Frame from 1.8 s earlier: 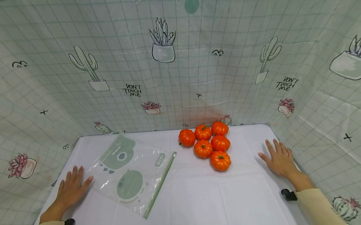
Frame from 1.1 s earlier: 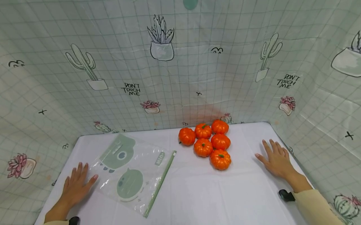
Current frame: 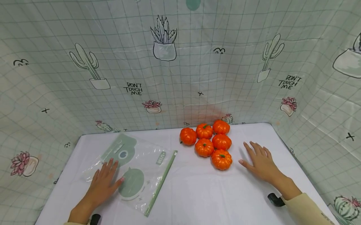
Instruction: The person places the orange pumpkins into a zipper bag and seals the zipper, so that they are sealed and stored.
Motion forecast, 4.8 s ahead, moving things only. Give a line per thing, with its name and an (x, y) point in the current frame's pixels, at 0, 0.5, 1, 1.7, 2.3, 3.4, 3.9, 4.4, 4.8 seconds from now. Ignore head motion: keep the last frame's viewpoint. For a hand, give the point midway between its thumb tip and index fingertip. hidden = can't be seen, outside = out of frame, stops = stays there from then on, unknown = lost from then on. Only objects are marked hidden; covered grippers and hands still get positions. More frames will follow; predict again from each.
small orange pumpkin: (222, 159) (222, 159) (222, 159) (222, 159) (222, 159) (222, 159) (221, 160) (219, 162) (212, 165)
left hand: (124, 169) (141, 174) (153, 181) (161, 188) (161, 188) (152, 186) (151, 184) (151, 181) (151, 179)
right hand: (242, 152) (235, 155) (231, 158) (227, 161) unknown

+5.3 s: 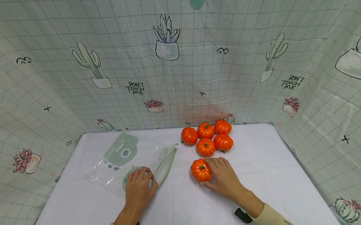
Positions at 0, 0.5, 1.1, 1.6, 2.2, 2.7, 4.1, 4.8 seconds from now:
small orange pumpkin: (201, 171) (190, 173) (182, 172) (175, 172) (170, 173) (168, 174) (165, 175) (162, 174)
right hand: (204, 171) (193, 174) (184, 172) (179, 172) (174, 173) (171, 173) (168, 174) (166, 173)

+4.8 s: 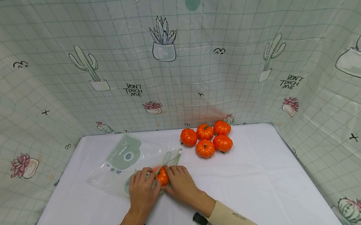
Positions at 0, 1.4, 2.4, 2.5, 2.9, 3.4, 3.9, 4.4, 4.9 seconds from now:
small orange pumpkin: (205, 149) (205, 149) (205, 149) (205, 149) (203, 149) (200, 151) (195, 156) (186, 165) (178, 173)
right hand: (165, 175) (199, 165) (208, 153) (208, 152) (205, 150) (203, 152) (198, 156) (189, 165) (180, 173)

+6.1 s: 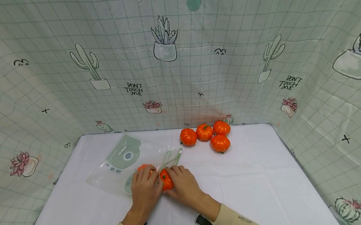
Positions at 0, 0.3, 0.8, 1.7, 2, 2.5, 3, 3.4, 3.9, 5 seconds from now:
small orange pumpkin: (147, 174) (144, 173) (142, 173) (137, 174) (137, 174) (134, 175) stops
small orange pumpkin: (166, 179) (165, 179) (164, 177) (160, 177) (159, 177) stops
right hand: (167, 178) (165, 178) (168, 177) (167, 176) (167, 176) (172, 175) (200, 159) (218, 150) (223, 144) (218, 147)

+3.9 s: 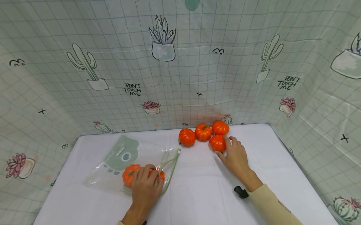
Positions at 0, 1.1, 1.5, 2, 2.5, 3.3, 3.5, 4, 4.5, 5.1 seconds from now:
small orange pumpkin: (133, 176) (133, 176) (133, 176) (133, 176) (133, 176) (130, 176) (127, 176) (121, 176) (120, 176) (113, 174)
small orange pumpkin: (156, 176) (156, 176) (156, 176) (156, 176) (156, 176) (151, 175) (149, 175) (143, 172) (141, 172) (134, 175)
small orange pumpkin: (218, 144) (216, 148) (207, 154) (194, 168) (184, 175) (171, 176) (169, 177) (165, 177) (165, 176) (159, 176)
right hand: (221, 144) (217, 147) (209, 154) (195, 168) (186, 174) (172, 176) (169, 176) (166, 176) stops

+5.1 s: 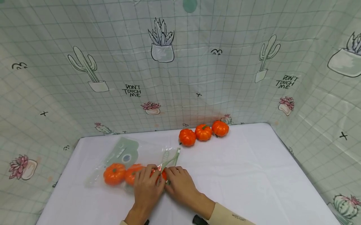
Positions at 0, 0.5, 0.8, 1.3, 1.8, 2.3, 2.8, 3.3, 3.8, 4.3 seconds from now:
small orange pumpkin: (187, 137) (187, 137) (187, 137) (187, 137) (187, 137) (187, 137) (187, 138) (186, 138) (187, 140) (190, 147)
right hand: (167, 175) (166, 177) (169, 175) (187, 159) (196, 145) (194, 140) (191, 137) (189, 138) (189, 140) (194, 148)

